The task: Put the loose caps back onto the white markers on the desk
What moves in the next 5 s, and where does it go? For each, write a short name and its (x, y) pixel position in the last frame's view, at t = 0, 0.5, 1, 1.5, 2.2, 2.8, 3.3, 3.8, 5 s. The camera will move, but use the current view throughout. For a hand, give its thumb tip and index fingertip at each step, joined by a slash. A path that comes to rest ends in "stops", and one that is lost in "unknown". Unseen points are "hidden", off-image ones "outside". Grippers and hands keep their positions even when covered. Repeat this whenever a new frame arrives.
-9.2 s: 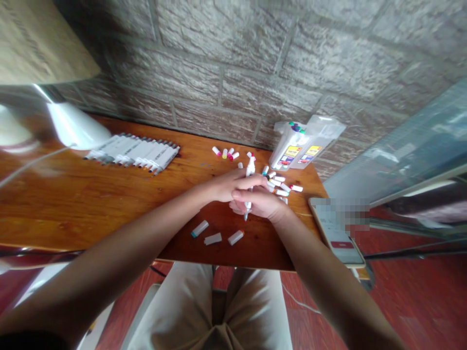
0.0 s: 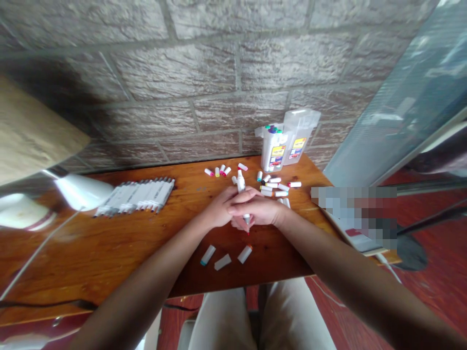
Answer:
white marker with a red tip: (244, 199) (242, 194) (242, 200) (243, 196) (240, 202) (239, 200) (258, 207) hidden (210, 196)
left hand: (255, 190)/(262, 199) (254, 190)/(261, 199) (255, 192)/(257, 207) (254, 194)/(255, 207) (251, 191)/(267, 201) (252, 192)/(267, 201) (220, 161)/(245, 178) (229, 169)/(229, 181) (210, 187)/(224, 190)

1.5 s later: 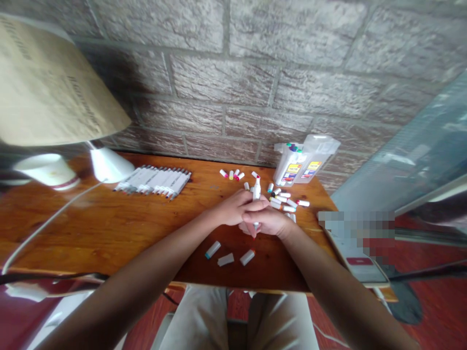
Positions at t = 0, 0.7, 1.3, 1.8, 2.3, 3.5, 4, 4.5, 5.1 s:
white marker with a red tip: (256, 205) (253, 209) (253, 208) (273, 217) hidden (228, 198) (228, 195) (231, 191) (224, 186)
left hand: (267, 206)/(264, 218) (265, 202)/(277, 215) (267, 203)/(277, 215) (245, 169)/(261, 189) (250, 178)/(245, 188) (232, 190)/(240, 195) (231, 185)/(238, 192) (229, 181)/(235, 186) (226, 176)/(234, 181)
right hand: (242, 220)/(248, 229) (236, 221)/(241, 230) (243, 213)/(243, 231) (261, 227)/(256, 225) unknown

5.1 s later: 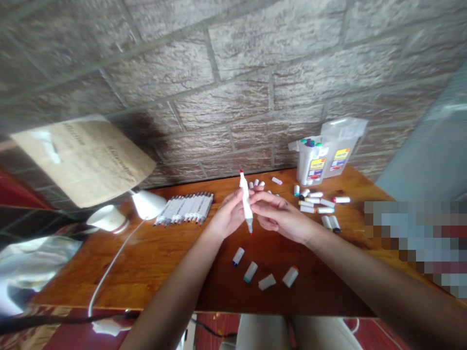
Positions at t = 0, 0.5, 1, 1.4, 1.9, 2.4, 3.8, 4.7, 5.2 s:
white marker with a red tip: (246, 201) (271, 177) (259, 209) (260, 214) (260, 213) (260, 214) (262, 214) stops
left hand: (245, 191)/(255, 192) (249, 188)/(244, 209) (267, 209)/(263, 224) (270, 216)/(258, 227) (269, 214)/(254, 228) (269, 215)/(255, 228) (268, 214)/(254, 229) (267, 213)/(259, 233) (267, 214)/(257, 234)
right hand: (254, 207)/(250, 204) (269, 181)/(264, 175) (256, 199)/(256, 206) (254, 203)/(259, 211) (254, 201)/(258, 211) (254, 202)/(258, 211) (253, 203)/(262, 213) (252, 200)/(262, 216) (253, 200)/(263, 219)

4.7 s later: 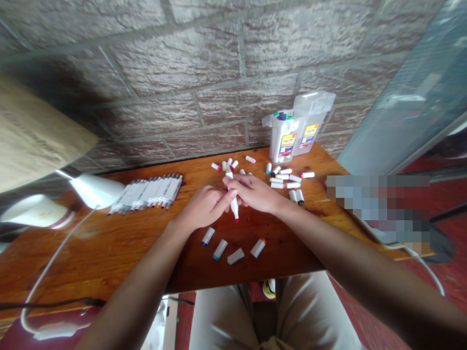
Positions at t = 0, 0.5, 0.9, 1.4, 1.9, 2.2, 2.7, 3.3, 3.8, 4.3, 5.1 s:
white marker with a red tip: (232, 193) (233, 194) (233, 195) (233, 195) (238, 200) (237, 200) (239, 200) (239, 200) (239, 199) (238, 199) (233, 197)
left hand: (236, 192)/(229, 213) (236, 193)/(228, 214) (237, 194)/(228, 214) (238, 195)/(228, 214) (237, 206)/(232, 212) (235, 208)/(232, 213) (236, 206)/(226, 214) (236, 207)/(223, 214) (236, 207)/(223, 214) (224, 178)/(217, 204) (228, 185)/(219, 212)
right hand: (218, 178)/(231, 195) (220, 179)/(232, 199) (221, 181)/(232, 200) (221, 182)/(234, 201) (227, 195)/(234, 203) (227, 195)/(233, 203) (230, 195)/(236, 202) (230, 195)/(237, 203) (229, 195)/(238, 204) (216, 188)/(226, 200) (215, 192)/(223, 208)

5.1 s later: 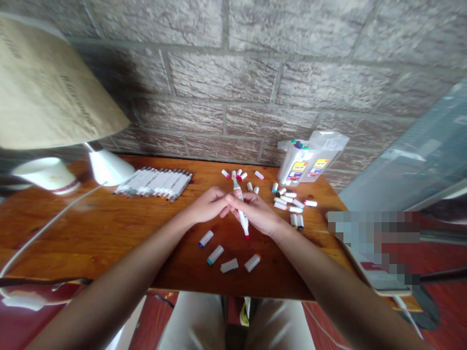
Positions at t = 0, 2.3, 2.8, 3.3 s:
right hand: (227, 198)/(228, 215) (217, 210)/(223, 220) stops

